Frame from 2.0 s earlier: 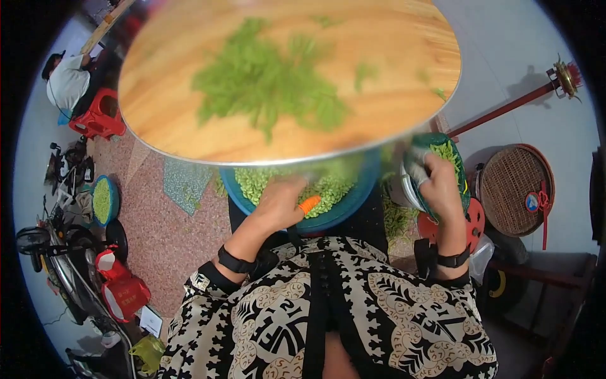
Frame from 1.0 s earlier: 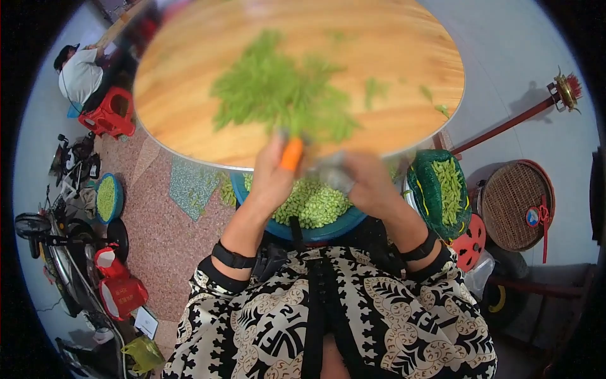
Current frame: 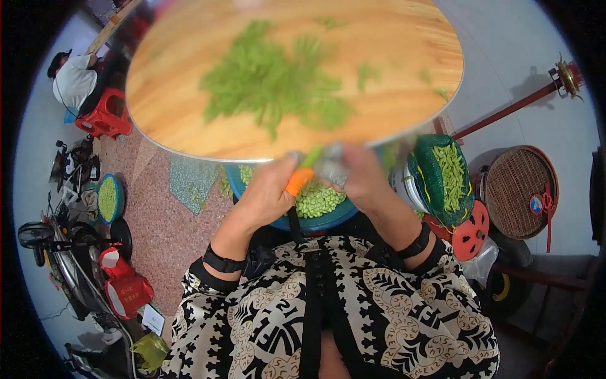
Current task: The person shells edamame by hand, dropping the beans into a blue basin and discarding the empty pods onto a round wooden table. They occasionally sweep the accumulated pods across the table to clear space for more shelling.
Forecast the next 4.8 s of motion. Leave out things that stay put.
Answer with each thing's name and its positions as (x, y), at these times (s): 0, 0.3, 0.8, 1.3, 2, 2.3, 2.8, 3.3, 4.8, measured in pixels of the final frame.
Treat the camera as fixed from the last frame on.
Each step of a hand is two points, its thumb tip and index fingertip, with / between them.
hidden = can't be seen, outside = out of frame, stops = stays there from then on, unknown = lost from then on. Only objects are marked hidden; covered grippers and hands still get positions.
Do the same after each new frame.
green edamame pod: (312, 156) (312, 160) (303, 163) (304, 160) (304, 164) (301, 171) hidden hidden hidden
left hand: (306, 174)/(297, 170) (299, 178)/(293, 174) (281, 156)/(305, 174) (295, 153)/(301, 160) (300, 177)/(297, 172) (300, 170)/(300, 167) (317, 183)/(326, 176) (318, 194)/(326, 183) (306, 162)/(313, 163)
right hand: (319, 167)/(317, 166) (320, 171)/(316, 171) (311, 173)/(312, 178) (313, 168)/(313, 170) (319, 171)/(318, 168) (321, 179)/(323, 175) (340, 195)/(343, 190) (335, 196)/(335, 186) (309, 150)/(304, 148)

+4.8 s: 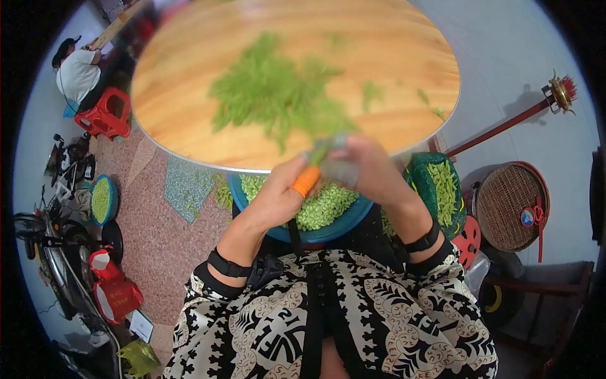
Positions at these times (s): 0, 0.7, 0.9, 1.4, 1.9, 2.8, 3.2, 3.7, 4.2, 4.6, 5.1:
green edamame pod: (319, 154) (332, 167) (331, 168) (324, 172) (317, 181) (317, 179) hidden hidden hidden hidden hidden
green edamame pod: hidden hidden hidden hidden hidden hidden (328, 176) (328, 175) (325, 180) (322, 180) (324, 190)
left hand: (318, 174)/(324, 175) (319, 187)/(308, 183) (319, 188)/(309, 185) (321, 184)/(317, 194) (311, 177)/(309, 168) (313, 178)/(320, 173) (314, 184)/(315, 176) (315, 180)/(316, 186) (320, 182)/(322, 193) (322, 182)/(322, 187) (318, 194)/(323, 206)
right hand: (324, 163)/(319, 160) (341, 180)/(335, 176) (341, 181)/(337, 178) (331, 183)/(329, 185) (329, 186)/(328, 182) (326, 188)/(328, 184) (341, 174)/(338, 174) (340, 177)/(337, 178) (335, 184)/(335, 183) (331, 183)/(330, 181) (327, 191)/(323, 188)

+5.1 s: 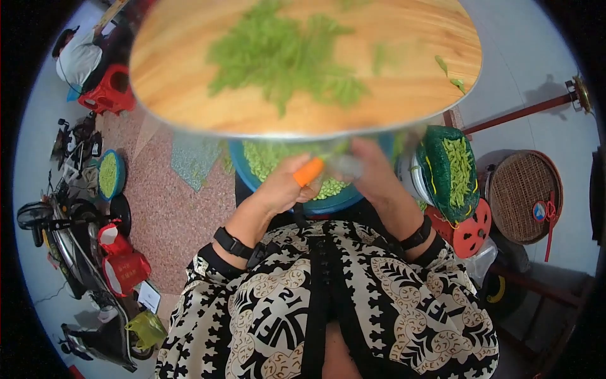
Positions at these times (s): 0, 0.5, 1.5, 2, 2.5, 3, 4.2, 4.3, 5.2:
green edamame pod: hidden hidden hidden hidden (330, 161) (326, 157) (318, 170) (319, 173) (319, 159)
left hand: (319, 163)/(325, 177) (323, 164)/(318, 156) (314, 143)/(319, 145) (331, 156)/(333, 145) (321, 166)/(323, 157) (320, 165)/(321, 155) (321, 173)/(319, 164) (323, 173)/(321, 162) (315, 158)/(314, 150)
right hand: (330, 159)/(325, 156) (337, 160)/(331, 161) (328, 165)/(328, 156) (392, 155)/(389, 146) (349, 164)/(341, 164) (343, 166)/(337, 164) (332, 178)/(333, 173) (330, 178)/(328, 179) (331, 165)/(328, 170)

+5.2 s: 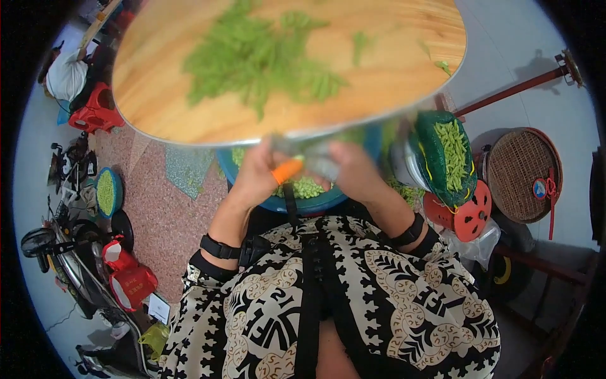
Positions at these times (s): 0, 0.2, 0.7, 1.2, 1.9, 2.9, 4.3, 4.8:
green edamame pod: hidden hidden hidden hidden hidden (297, 144) (292, 150) (283, 144)
left hand: (295, 159)/(294, 151) (300, 165)/(299, 153) (299, 172)/(296, 162) (297, 175)/(291, 154) (265, 140)/(271, 128) (291, 163)/(277, 159) (285, 149)/(294, 152) (284, 147)/(292, 139)
right hand: (311, 165)/(309, 171) (311, 166)/(308, 167) (318, 176)/(318, 167) (419, 153)/(418, 140) (337, 58)/(339, 53) (310, 157)/(308, 159) (304, 161)/(297, 156) (300, 164)/(304, 154)

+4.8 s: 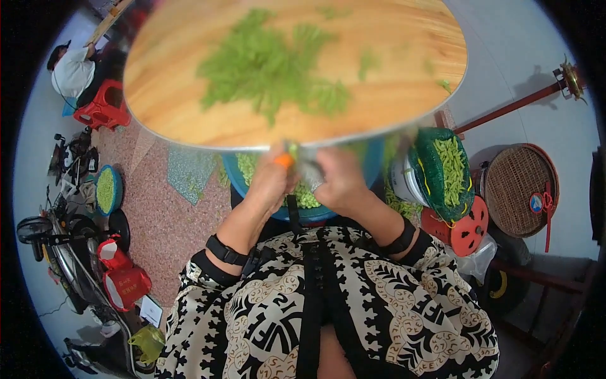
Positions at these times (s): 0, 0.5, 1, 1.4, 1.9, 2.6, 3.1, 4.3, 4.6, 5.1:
green edamame pod: hidden hidden hidden hidden hidden (354, 108) (330, 132) (318, 138) (311, 146) (310, 152)
left hand: (293, 155)/(301, 148) (301, 155)/(303, 148) (306, 157)/(305, 147) (304, 174)/(317, 158) (324, 134)/(334, 117) (340, 116)/(342, 101) (316, 147)/(313, 135) (307, 151)/(304, 143) (312, 157)/(305, 150) (309, 161)/(303, 155)
right hand: (309, 171)/(313, 162) (321, 169)/(324, 161) (320, 156)/(317, 145) (323, 183)/(318, 173) (421, 161)/(421, 151) (367, 134)/(362, 123) (342, 147)/(337, 139) (323, 149)/(320, 147) (314, 160)/(310, 154) (315, 163)/(309, 158)

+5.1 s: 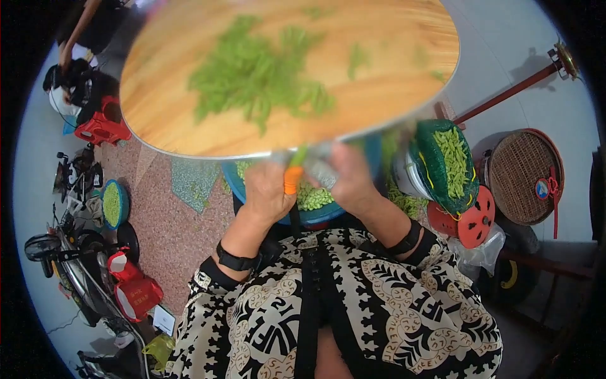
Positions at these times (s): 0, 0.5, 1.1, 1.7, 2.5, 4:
green edamame pod: hidden hidden hidden hidden (297, 125) (305, 152)
left hand: (299, 165)/(294, 160) (292, 151)/(292, 154) (295, 160)/(299, 170) (303, 185)/(303, 170) (286, 134)/(278, 123) (294, 154)/(298, 154)
right hand: (305, 167)/(299, 162) (308, 165)/(301, 156) (316, 181)/(312, 171) (363, 171)/(363, 163) (319, 146)/(311, 146) (312, 158)/(311, 157)

